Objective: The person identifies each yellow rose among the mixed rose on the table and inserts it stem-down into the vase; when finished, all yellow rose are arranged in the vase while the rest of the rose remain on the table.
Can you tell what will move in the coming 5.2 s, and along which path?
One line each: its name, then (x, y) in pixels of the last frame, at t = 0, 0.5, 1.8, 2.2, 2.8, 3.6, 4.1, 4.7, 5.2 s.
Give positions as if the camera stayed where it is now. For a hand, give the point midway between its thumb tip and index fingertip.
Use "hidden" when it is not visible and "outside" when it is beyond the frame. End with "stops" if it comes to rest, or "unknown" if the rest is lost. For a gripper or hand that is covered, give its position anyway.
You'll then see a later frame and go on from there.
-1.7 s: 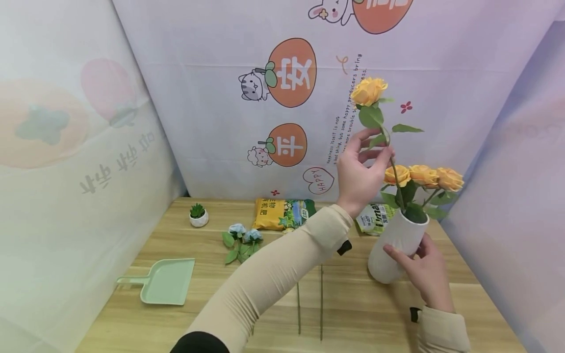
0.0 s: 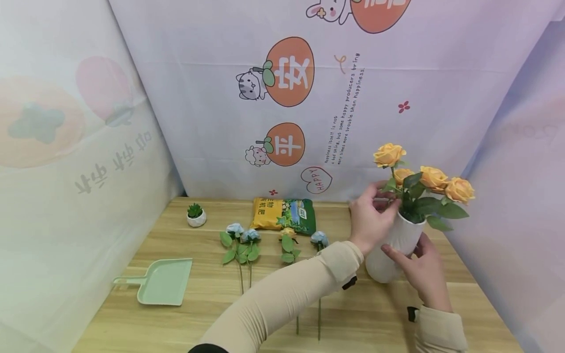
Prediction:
yellow rose: (395, 183) (396, 186) (397, 196) stops
left hand: (403, 192) (405, 200) (405, 209) (394, 218) (329, 229) (299, 262) (301, 269) (299, 270) (295, 267)

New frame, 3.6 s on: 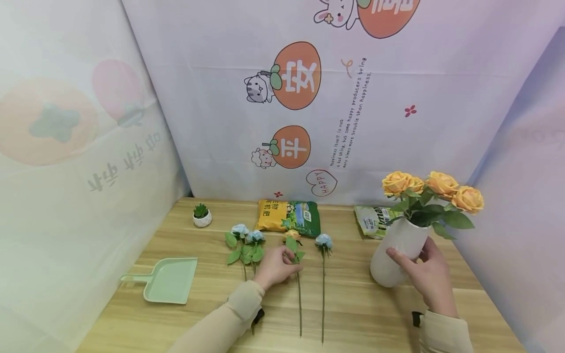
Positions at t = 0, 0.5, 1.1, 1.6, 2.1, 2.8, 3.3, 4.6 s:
yellow rose: (298, 265) (299, 266) (297, 265) (294, 265) (294, 264) (303, 257) (314, 231) (364, 168)
left hand: (304, 264) (305, 271) (303, 272) (299, 269) (301, 268) (311, 259) (320, 233) (377, 175)

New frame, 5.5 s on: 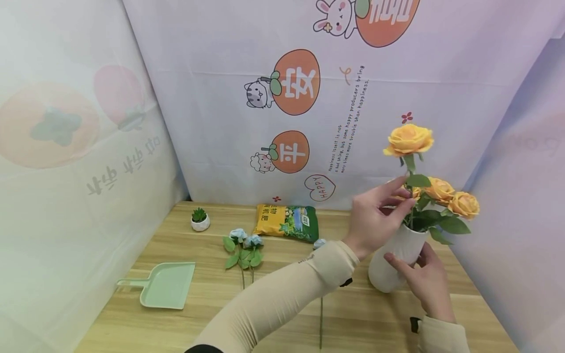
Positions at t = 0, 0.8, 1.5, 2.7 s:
yellow rose: (411, 186) (422, 201) (430, 221) (430, 224)
left hand: (418, 189) (422, 208) (427, 221) (415, 234)

